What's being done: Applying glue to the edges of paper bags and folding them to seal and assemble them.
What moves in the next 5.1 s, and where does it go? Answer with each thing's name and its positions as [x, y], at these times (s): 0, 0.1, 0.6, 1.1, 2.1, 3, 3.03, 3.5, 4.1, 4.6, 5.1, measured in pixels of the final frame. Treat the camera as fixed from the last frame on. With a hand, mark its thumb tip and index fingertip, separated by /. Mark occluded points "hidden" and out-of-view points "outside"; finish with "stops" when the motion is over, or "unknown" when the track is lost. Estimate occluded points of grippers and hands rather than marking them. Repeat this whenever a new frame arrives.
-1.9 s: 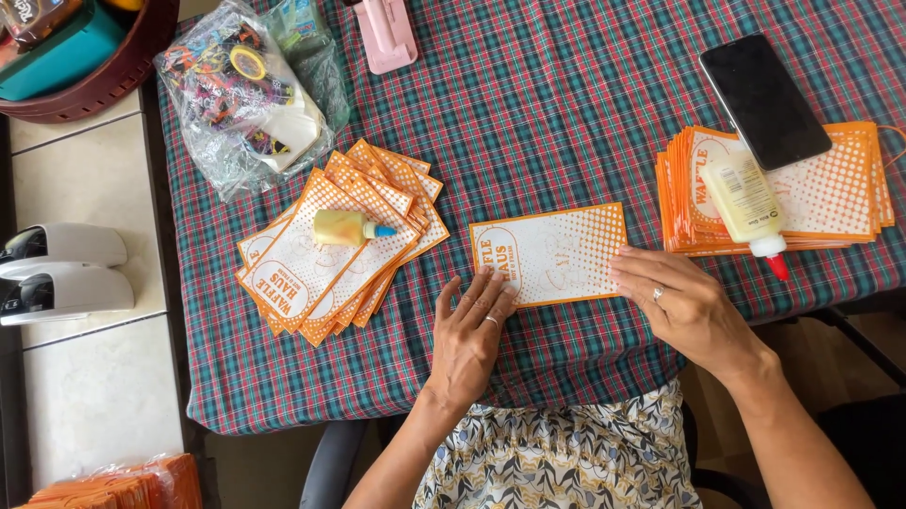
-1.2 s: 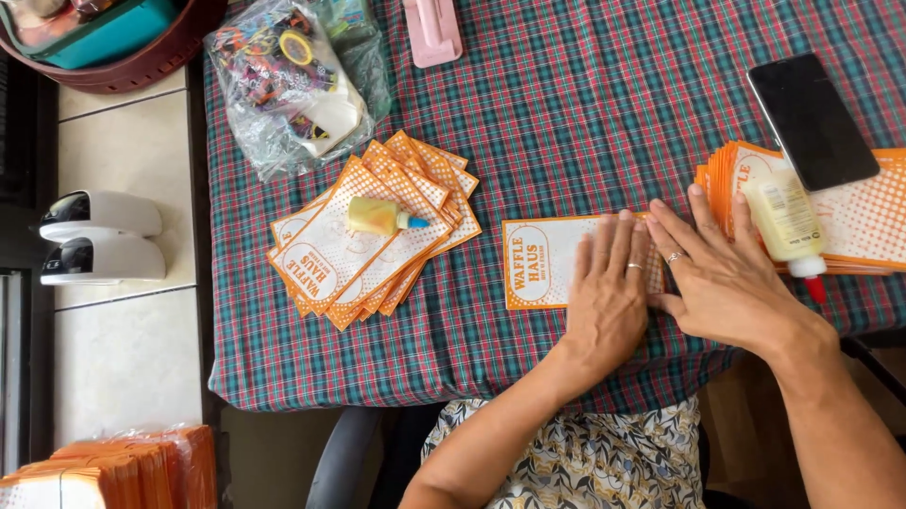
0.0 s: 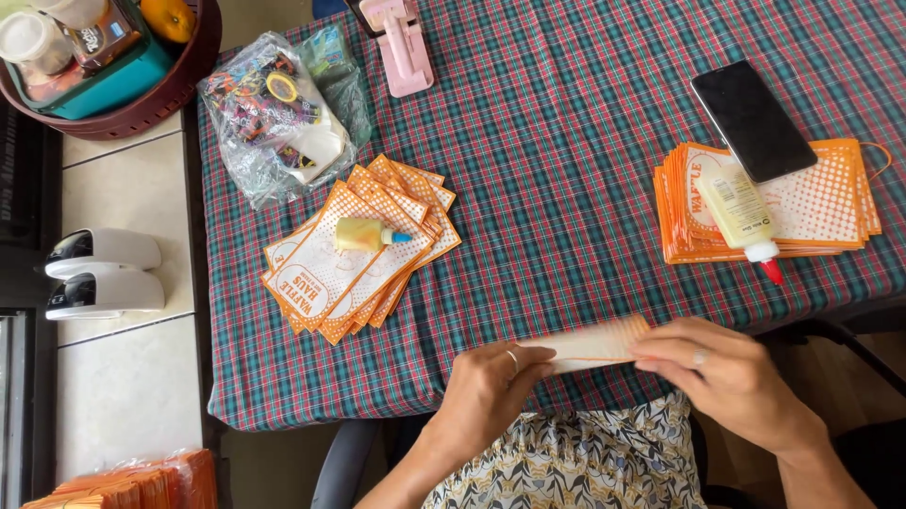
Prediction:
orange and white paper bag: [583, 346] [607, 384] [608, 385] [606, 386] [558, 282] [552, 283] [553, 282] [557, 284] [564, 329] [328, 240] [319, 235]
left hand: [550, 368]/[552, 353] [546, 369]/[546, 352] [535, 365]/[532, 364] [533, 360]/[532, 359] [615, 367]/[620, 325] [573, 317]/[503, 231] [573, 318]/[502, 231] [592, 307]/[547, 240] [563, 384]/[578, 303] [307, 311]/[294, 245] [307, 292]/[291, 234]
right hand: [644, 371]/[633, 349] [668, 366]/[660, 345] [679, 357]/[673, 339] [675, 359]/[671, 341] [616, 341]/[603, 320] [591, 329]/[598, 262] [591, 329]/[598, 262] [591, 331]/[598, 263] [638, 272]/[637, 252] [605, 233]/[606, 217] [388, 246]/[391, 229]

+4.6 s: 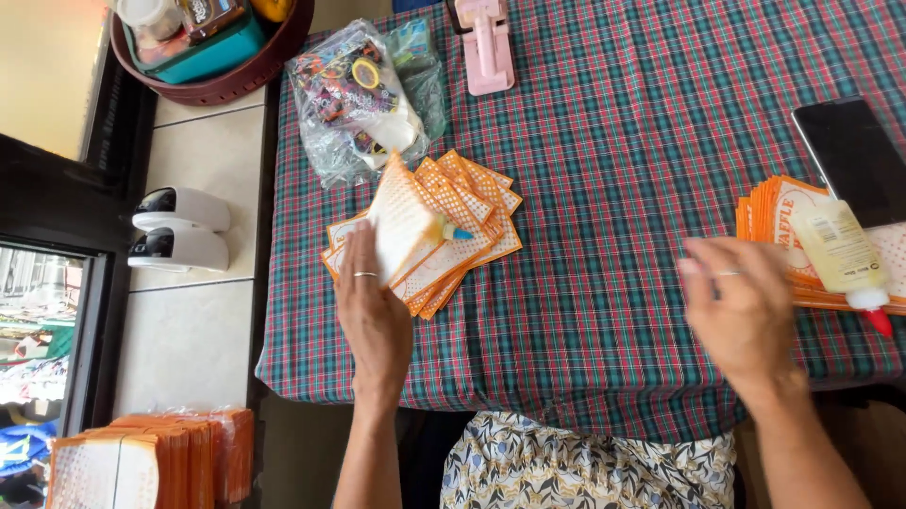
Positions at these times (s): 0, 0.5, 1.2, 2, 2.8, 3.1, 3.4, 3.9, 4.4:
orange and white paper bag: [399, 226] [388, 221] [410, 245] stops
orange and white paper bag: [878, 250] [878, 250] [878, 250] [848, 241] [849, 255] [722, 266] [664, 287] [651, 290] [624, 295]
large glue bottle with red tip: [841, 253] [841, 253] [841, 253] [901, 254] outside outside outside outside outside
left hand: [369, 293]/[369, 227] [368, 274]/[362, 216] [466, 278]/[403, 231] [774, 270]/[792, 253] [762, 237]/[762, 256] [647, 288]/[641, 300] [597, 297]/[593, 298] [595, 271]/[595, 267] [651, 344]/[677, 326]
right hand: [682, 258]/[686, 242] [449, 240]/[454, 223] [496, 234]/[501, 206] [880, 286]/outside outside outside [900, 267]/outside [719, 326]/[708, 314] [724, 321]/[691, 278]

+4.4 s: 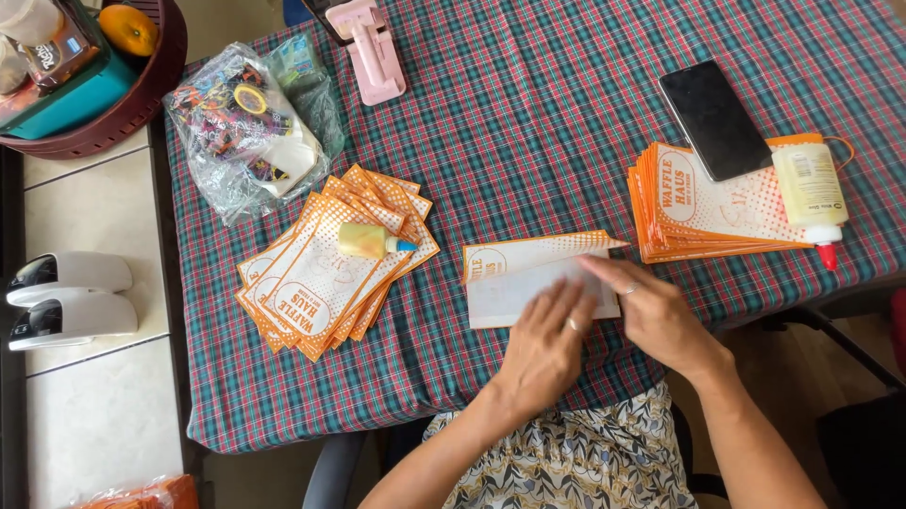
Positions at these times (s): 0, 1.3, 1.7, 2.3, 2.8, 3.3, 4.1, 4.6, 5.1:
large glue bottle with red tip: [811, 192] [669, 249] [657, 222] [691, 283] [659, 311] [531, 329] [723, 226] [729, 237] [729, 237]
left hand: [571, 323]/[590, 301] [586, 304]/[556, 241] [585, 307]/[555, 244] [588, 306]/[556, 244] [563, 286]/[568, 262] [537, 254]/[563, 270] [509, 344]/[523, 341] [495, 343]/[503, 325] [496, 340]/[504, 324]
right hand: [633, 288]/[594, 254] [657, 261]/[677, 232] [645, 232]/[670, 209] [682, 297]/[705, 266] [649, 322]/[668, 307] [529, 342]/[544, 322] [733, 222]/[758, 200] [607, 325]/[597, 316] [606, 315]/[593, 297]

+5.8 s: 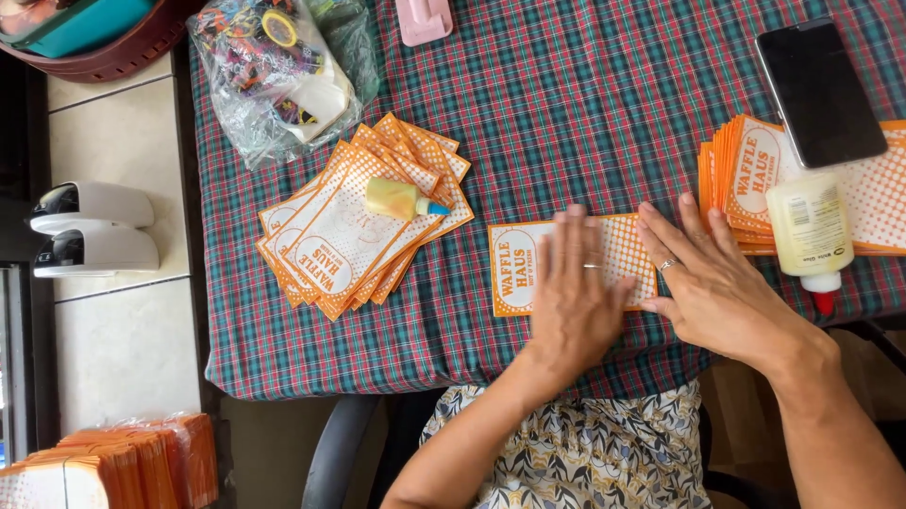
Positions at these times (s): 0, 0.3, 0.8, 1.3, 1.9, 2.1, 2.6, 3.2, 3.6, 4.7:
orange and white paper bag: [572, 264] [583, 264] [575, 280] [431, 250] [335, 233] [327, 243] stops
orange and white paper bag: [830, 178] [830, 178] [830, 178] [830, 178] [825, 184] [820, 176] [823, 183] [631, 258] [564, 292] [566, 292]
large glue bottle with red tip: [811, 230] [811, 230] [822, 230] outside stops
small glue bottle with blue tip: [399, 199] [399, 199] [399, 199] [399, 199] [399, 199] [399, 199] [417, 162] [354, 216] stops
left hand: [635, 279]/[594, 219] [597, 307]/[510, 220] [605, 368]/[601, 272] [423, 298]/[443, 237] [378, 249]/[338, 212] [410, 224]/[394, 186] [426, 167]/[428, 152] [433, 223]/[441, 187] [584, 340]/[583, 309] [566, 283]/[561, 290]
right hand: [651, 308]/[638, 221] [657, 305]/[643, 222] [785, 259]/[863, 188] [783, 206]/[809, 171] [750, 202]/[740, 192] [753, 197]/[759, 191] [797, 180]/[817, 177] [572, 321]/[566, 311] [687, 299]/[675, 280] [654, 319]/[622, 303]

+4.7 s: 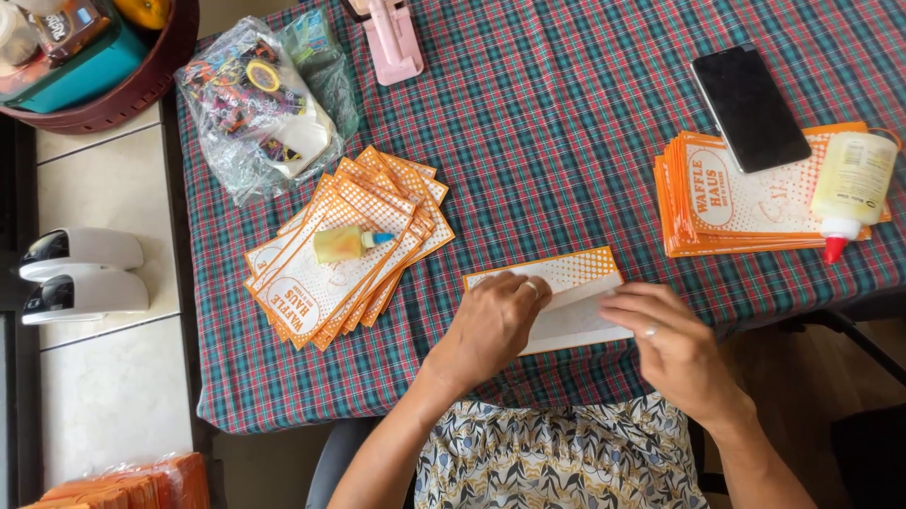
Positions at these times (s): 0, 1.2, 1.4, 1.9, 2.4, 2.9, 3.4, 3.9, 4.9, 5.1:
orange and white paper bag: [549, 303] [541, 282] [541, 275] [542, 277] [540, 279] [538, 273] [540, 272] [541, 274] stops
large glue bottle with red tip: [852, 184] [852, 184] [852, 184] [852, 184] [864, 174] outside [691, 239] [684, 222] [706, 303] [667, 313]
left hand: [547, 294]/[544, 301] [560, 288]/[599, 275] [563, 285]/[599, 269] [595, 328]/[596, 265] [595, 324]/[584, 245] [591, 308]/[566, 230] [597, 318]/[565, 230] [600, 341]/[565, 235] [587, 318]/[558, 280] [568, 297]/[548, 297]
right hand: [633, 322]/[602, 308] [621, 312]/[618, 304] [622, 312]/[618, 310] [624, 306]/[618, 307] [812, 202]/[841, 197] [870, 190]/outside [670, 257]/[697, 229] [665, 235]/[693, 216] [692, 315]/[717, 295] [657, 327]/[680, 305]

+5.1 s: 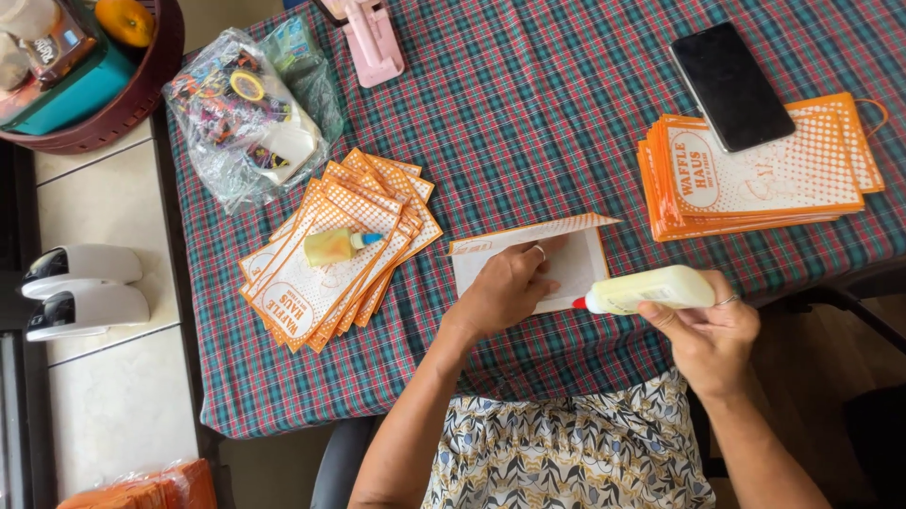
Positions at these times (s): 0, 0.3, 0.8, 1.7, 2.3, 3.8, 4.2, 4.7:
large glue bottle with red tip: [650, 291] [566, 307] [658, 252] [832, 179] stops
left hand: [556, 283]/[536, 283] [550, 247]/[552, 272] [545, 266]/[558, 270] [492, 324]/[496, 311] [485, 320]/[496, 300] [550, 274]/[553, 233] [456, 266]/[448, 229] [586, 368]/[557, 258]
right hand: [645, 308]/[667, 284] [564, 319]/[584, 298] [662, 263]/[693, 222] [797, 200]/[794, 217] [601, 303]/[593, 295] [598, 305]/[586, 222] [598, 302]/[590, 219] [655, 223]/[686, 168]

